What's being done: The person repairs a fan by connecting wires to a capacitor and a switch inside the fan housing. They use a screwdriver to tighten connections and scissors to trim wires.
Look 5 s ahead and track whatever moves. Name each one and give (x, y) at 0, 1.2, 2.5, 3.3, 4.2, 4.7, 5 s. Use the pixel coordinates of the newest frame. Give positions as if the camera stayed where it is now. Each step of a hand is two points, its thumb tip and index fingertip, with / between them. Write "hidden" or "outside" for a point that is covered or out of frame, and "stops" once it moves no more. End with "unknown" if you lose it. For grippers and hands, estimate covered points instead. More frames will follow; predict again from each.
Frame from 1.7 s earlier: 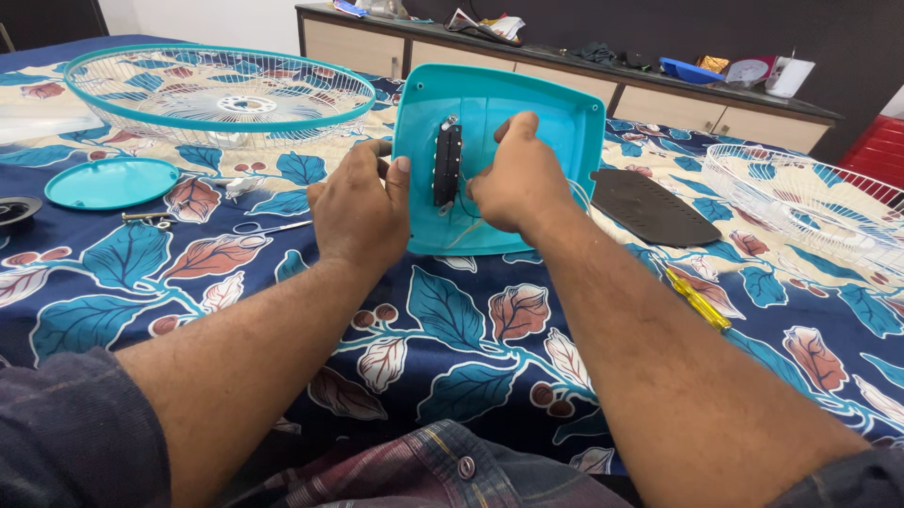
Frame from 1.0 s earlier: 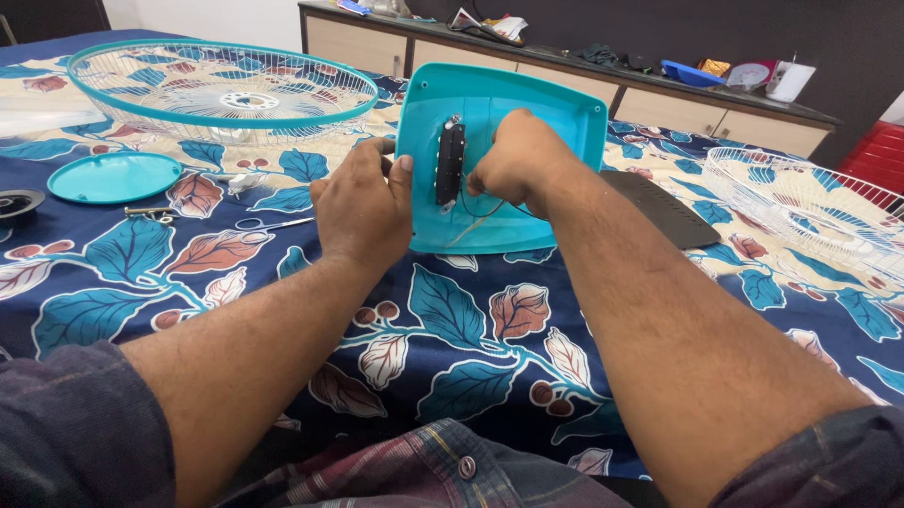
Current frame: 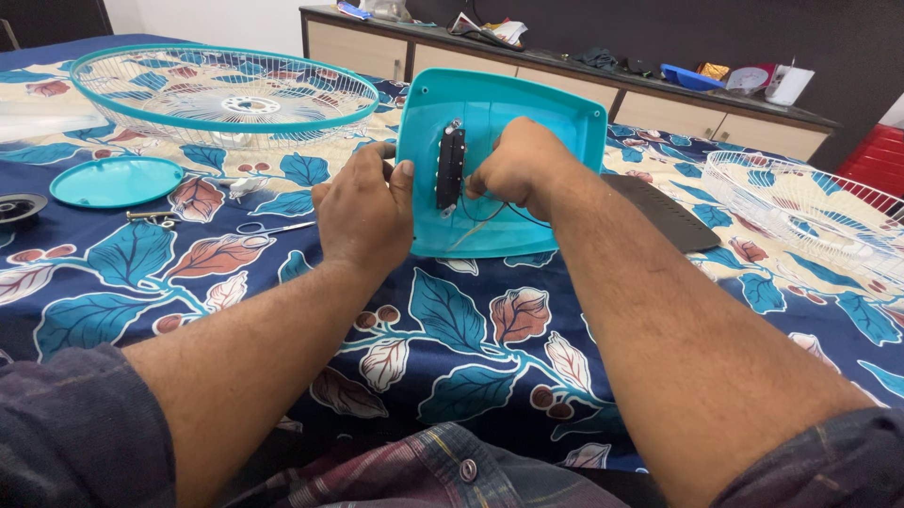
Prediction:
left hand: (406, 165)/(391, 153) (408, 165)/(390, 150) (408, 164)/(390, 150) (410, 165)/(392, 151) (409, 167)/(392, 150) (427, 189)/(390, 152) (431, 195)/(391, 150)
right hand: (473, 196)/(489, 178) (463, 182)/(487, 156) (461, 185)/(467, 175) (471, 185)/(472, 170) (465, 182)/(469, 182) stops

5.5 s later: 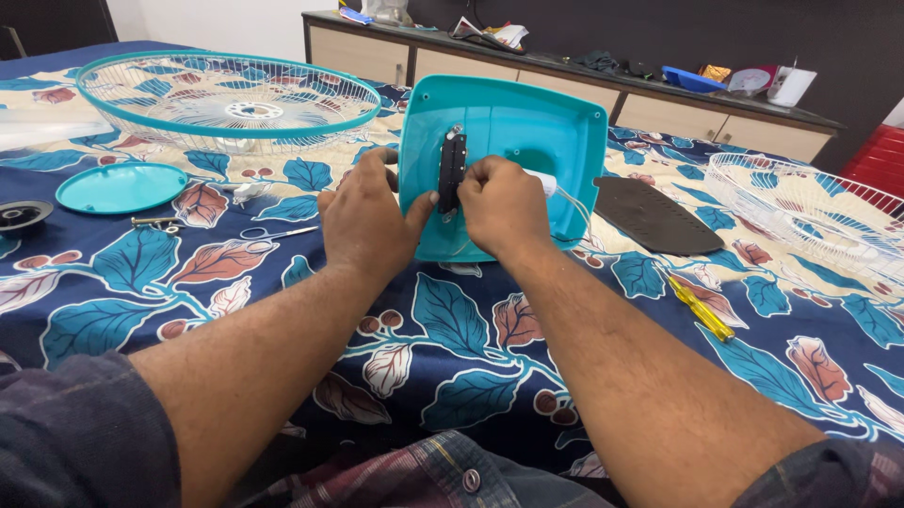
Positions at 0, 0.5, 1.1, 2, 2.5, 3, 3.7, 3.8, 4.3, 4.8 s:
teal fan base housing: (501, 169) (502, 170) (483, 162) stops
thin white wire: hidden (472, 228) (472, 228) (460, 224) (468, 233) (469, 224) (487, 207) (475, 218) (469, 230) (478, 225)
left hand: (432, 201)/(392, 157) (414, 190)/(385, 158) (377, 175)/(374, 161) (444, 245)/(426, 245) (459, 251)/(446, 243) (449, 236)/(439, 236) (444, 249)/(441, 221) (447, 248)/(446, 216) (468, 241)/(461, 230) (462, 238)/(456, 234)
right hand: (468, 178)/(468, 181) (521, 161)/(521, 147) (580, 208)/(571, 206) (488, 230)/(503, 245) (469, 246)/(465, 224) (484, 226)/(488, 220) (496, 219)/(499, 216) (484, 228)/(489, 223) (470, 238)/(475, 229) (488, 208)/(477, 216)

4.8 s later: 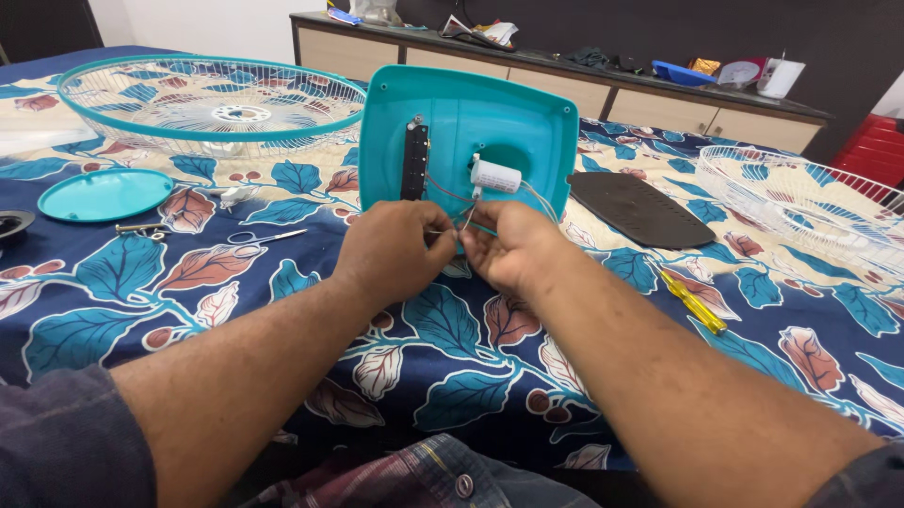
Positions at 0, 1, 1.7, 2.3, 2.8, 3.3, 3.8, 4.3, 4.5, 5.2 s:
thin white wire: (468, 222) (472, 222) (462, 244) (465, 240) (464, 232) (467, 234) (467, 232) stops
left hand: (452, 235)/(446, 231) (464, 245)/(453, 242) (283, 244)/(269, 223) (271, 245)/(264, 242) (399, 277)/(389, 258) (442, 274)/(434, 266) (429, 248)/(416, 271) (446, 265)/(437, 268) (444, 262)/(434, 268) (447, 254)/(438, 256)
right hand: (478, 204)/(467, 213) (485, 200)/(475, 208) (472, 252)/(484, 250) (466, 260)/(478, 265) (446, 278)/(439, 259) (449, 276)/(446, 272) (450, 270)/(450, 262) (454, 269)/(453, 262) (454, 267)/(452, 258) (456, 262)/(459, 254)

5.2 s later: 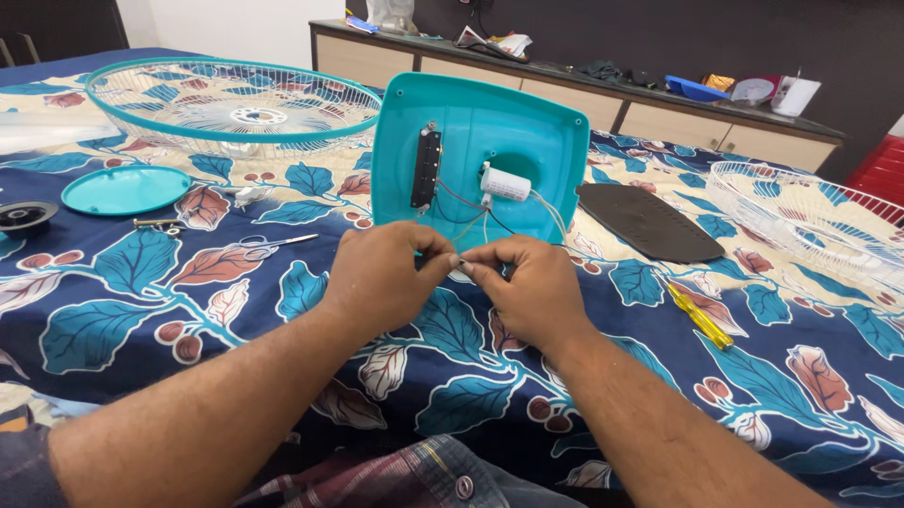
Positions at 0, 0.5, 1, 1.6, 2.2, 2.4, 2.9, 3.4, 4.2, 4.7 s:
thin white wire: (483, 236) (480, 234) (480, 234) (482, 235) (482, 235) (484, 231) (484, 232) (480, 234) (473, 197) (454, 170)
left hand: (458, 259)/(449, 262) (432, 238)/(427, 270) (456, 266)/(447, 266) (443, 247)/(434, 262) (449, 268)/(440, 271) (448, 264)/(443, 268) (452, 266)/(439, 263) (443, 251)/(438, 265) (417, 210)/(383, 189) (417, 186)/(360, 149)
right hand: (466, 267)/(469, 260) (466, 268)/(465, 260) (463, 265)/(463, 263) (464, 261)/(463, 261) (465, 265)/(466, 261) (465, 265)/(466, 261) (467, 265)/(467, 261) (463, 269)/(464, 261) (474, 208)/(481, 194) (456, 182)/(465, 175)

